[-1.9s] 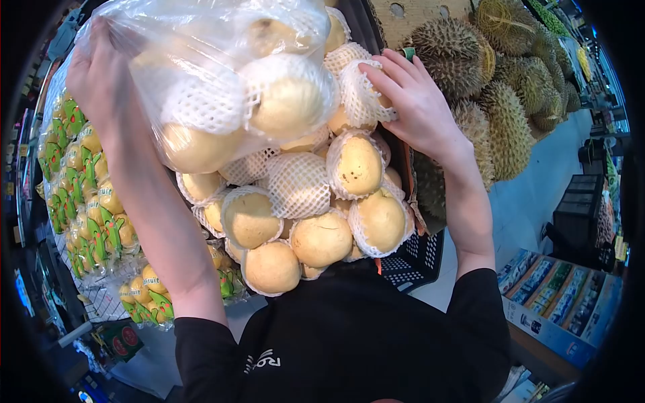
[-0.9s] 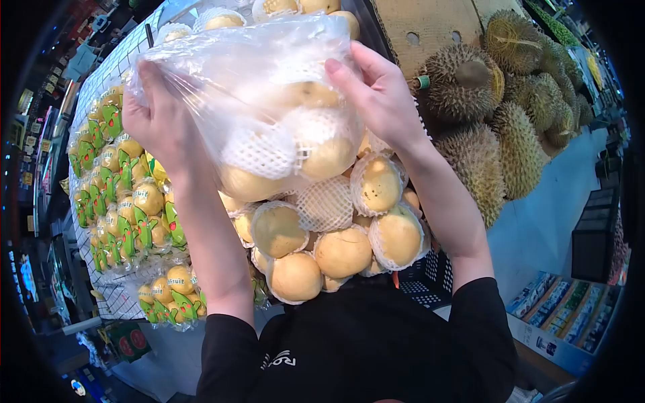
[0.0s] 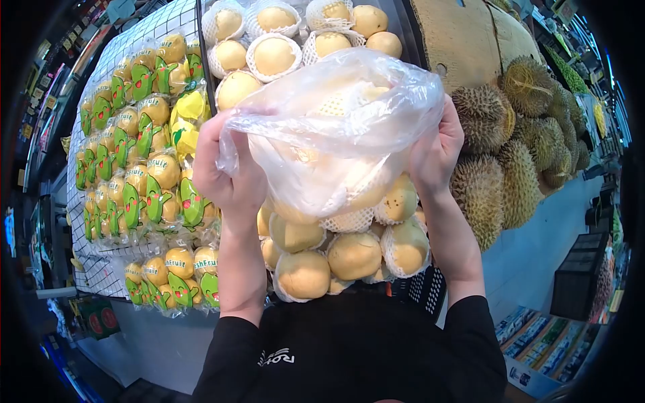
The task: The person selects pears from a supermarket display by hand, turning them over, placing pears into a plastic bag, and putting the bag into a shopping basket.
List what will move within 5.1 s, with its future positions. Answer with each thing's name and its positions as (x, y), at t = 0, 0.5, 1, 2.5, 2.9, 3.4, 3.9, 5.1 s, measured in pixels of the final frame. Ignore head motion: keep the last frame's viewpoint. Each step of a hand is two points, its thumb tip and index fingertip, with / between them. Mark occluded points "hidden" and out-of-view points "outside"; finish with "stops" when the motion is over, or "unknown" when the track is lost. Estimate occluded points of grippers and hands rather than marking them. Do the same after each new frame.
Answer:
clear plastic bag of pears: (333, 136) (342, 152) (342, 169) hidden (345, 175) (346, 163) (331, 158) (331, 158)
yellow pear in white foam net: hidden hidden hidden (383, 138) (401, 128) (438, 160) (376, 261) (306, 304)
left hand: (235, 118)/(247, 113) (269, 131)/(272, 113) (281, 187)/(280, 147) unknown
right hand: (429, 97)/(411, 93) (410, 123)/(398, 111) (444, 170)/(428, 114) (377, 168)/(392, 108) (438, 134)/(407, 102) (475, 174)/(444, 121) (359, 312)/(413, 193) (304, 349)/(335, 264)

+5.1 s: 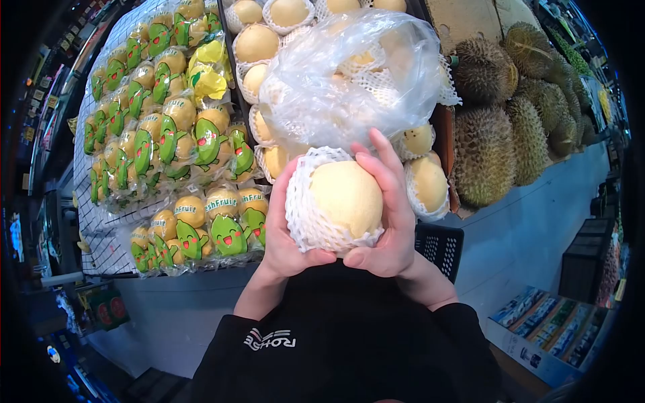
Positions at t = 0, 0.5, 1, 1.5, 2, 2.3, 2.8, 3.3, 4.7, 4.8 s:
yellow pear in white foam net: (336, 201) (340, 228) (346, 227) (367, 224) (374, 222) (372, 213) (384, 190) (384, 190) (415, 162) (412, 163)
left hand: (334, 260)/(292, 155) (342, 281)/(308, 190) (337, 259)/(321, 181) (346, 225)/(358, 186) (326, 186)/(371, 181) (326, 180)/(369, 184) (384, 225)/(358, 156) (379, 220)/(356, 164) (374, 121)/(364, 97) (368, 116)/(358, 105)
right hand: (335, 259)/(366, 149) (360, 263)/(358, 170) (349, 268)/(345, 177) (379, 250)/(381, 164) (392, 257)/(372, 182) (391, 239)/(373, 174) (380, 227)/(381, 153) (392, 221)/(389, 155) (428, 151)/(405, 137) (422, 158)/(405, 138)

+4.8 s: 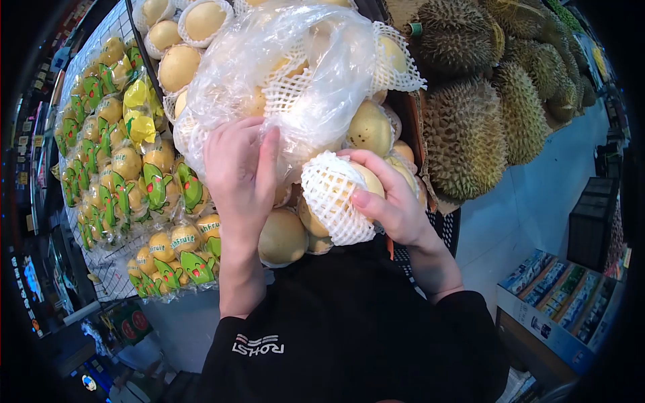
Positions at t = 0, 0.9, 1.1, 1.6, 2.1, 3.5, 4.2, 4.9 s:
clear plastic bag of pears: (277, 89) (271, 97) (271, 93) (272, 88) (273, 92) (240, 78) (201, 148) (262, 318)
yellow pear in white foam net: (343, 196) outside (337, 1) (347, 13) hidden hidden (328, 30) hidden
left hand: (284, 142)/(268, 132) (206, 136)/(210, 114) (203, 137)/(208, 120) (210, 134)/(189, 109) (230, 136)/(175, 110) (138, 102)/(151, 99) (133, 262)/(78, 250) (242, 399)/(219, 396)
right hand: (350, 193)/(337, 159) (341, 11)/outside (347, 19)/outside (352, 32)/outside (337, 46)/(321, 6) outside (167, 13)/(160, 39) (358, 372)/(348, 371)

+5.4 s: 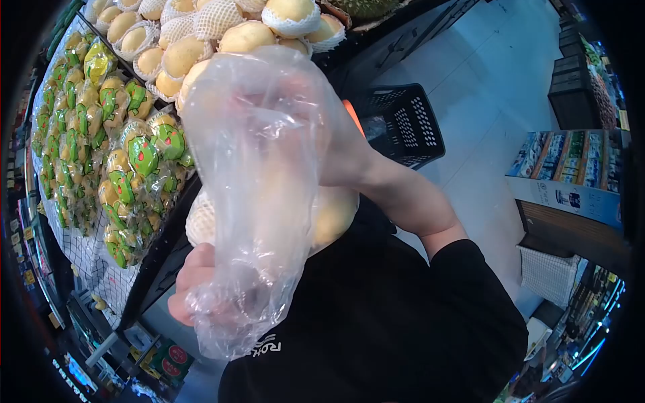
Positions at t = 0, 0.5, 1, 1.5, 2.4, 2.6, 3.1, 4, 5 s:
clear plastic bag of pears: (267, 196) (360, 235) (472, 145) (427, 120) (383, 136) (383, 136) (382, 138) (385, 136) (385, 142)
left hand: (242, 280)/(225, 268) (373, 297)/(369, 280) (479, 166)/(475, 160) (429, 144)/(427, 143) (385, 154)/(383, 155) (384, 155)/(382, 155) (387, 160)/(385, 157) (376, 141)/(372, 138) (382, 133)/(378, 127)
right hand: (242, 130)/(231, 110) (415, 178)/(401, 159) (490, 116)/(485, 120) (435, 112)/(429, 112) (389, 133)/(386, 135) (390, 133)/(386, 134) (391, 135)/(391, 135) (407, 137)/(406, 134) (385, 140)/(388, 138)

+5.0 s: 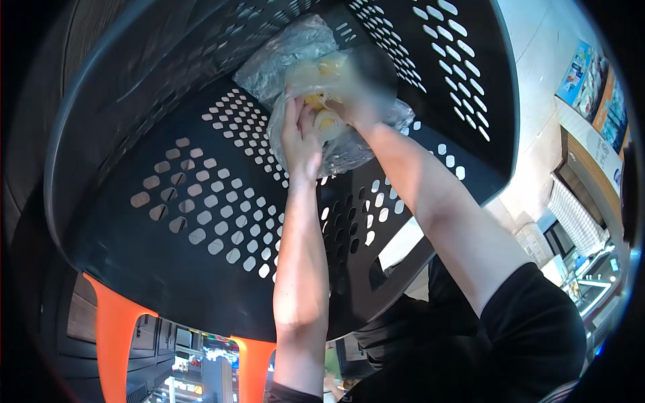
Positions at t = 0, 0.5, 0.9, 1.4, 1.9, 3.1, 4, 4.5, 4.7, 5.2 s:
clear plastic bag of pears: (331, 113) (328, 114) (330, 109) (321, 107) (315, 106) (321, 101) (326, 104) (320, 134) stops
left hand: (306, 111)/(292, 89) (305, 115)/(295, 99) (318, 117)/(315, 110) (272, 98)/(270, 95) (275, 114)/(269, 108) (296, 128)/(288, 109) (326, 130)/(319, 118) (273, 337)/(356, 284) unknown
right hand: (333, 95)/(343, 81) (327, 108)/(330, 86) (337, 114)/(333, 89) (337, 103)/(336, 96) (308, 144)/(301, 124) (337, 99)/(340, 85) (349, 114)/(358, 97) outside/(345, 375) unknown

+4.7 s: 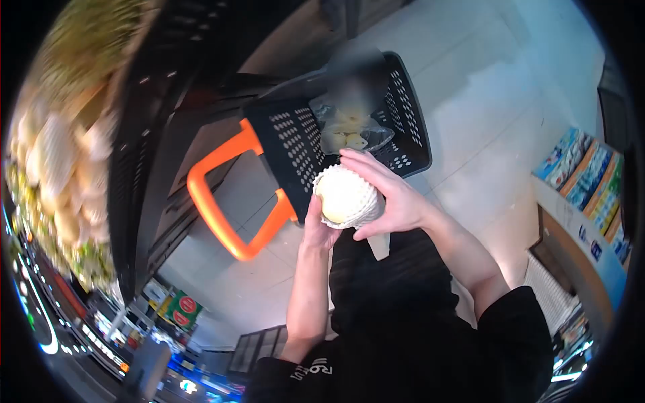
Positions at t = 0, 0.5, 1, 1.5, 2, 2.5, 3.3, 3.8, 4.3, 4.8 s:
pale pear in white foam net: (347, 196) (344, 331) (298, 375) (200, 361) (170, 354) (129, 330) (75, 300) (65, 288) (40, 276) (34, 253)
left hand: (306, 193)/(337, 173) (296, 351)/(305, 281) outside/(258, 339) (186, 371)/(184, 338) (166, 356)/(163, 331) (123, 322)/(125, 300) (69, 297)/(71, 264) (62, 295)/(63, 255) (38, 281)/(37, 234) (31, 263)/(33, 219)
right hand: (355, 234)/(345, 160) (376, 360)/(354, 295) (317, 395)/(295, 331) (224, 380)/(196, 340) (182, 362)/(152, 354) (136, 345)/(112, 330) (70, 300)/(63, 292) (56, 278)/(54, 272) (54, 300)/(30, 270) (46, 265)/(26, 250)

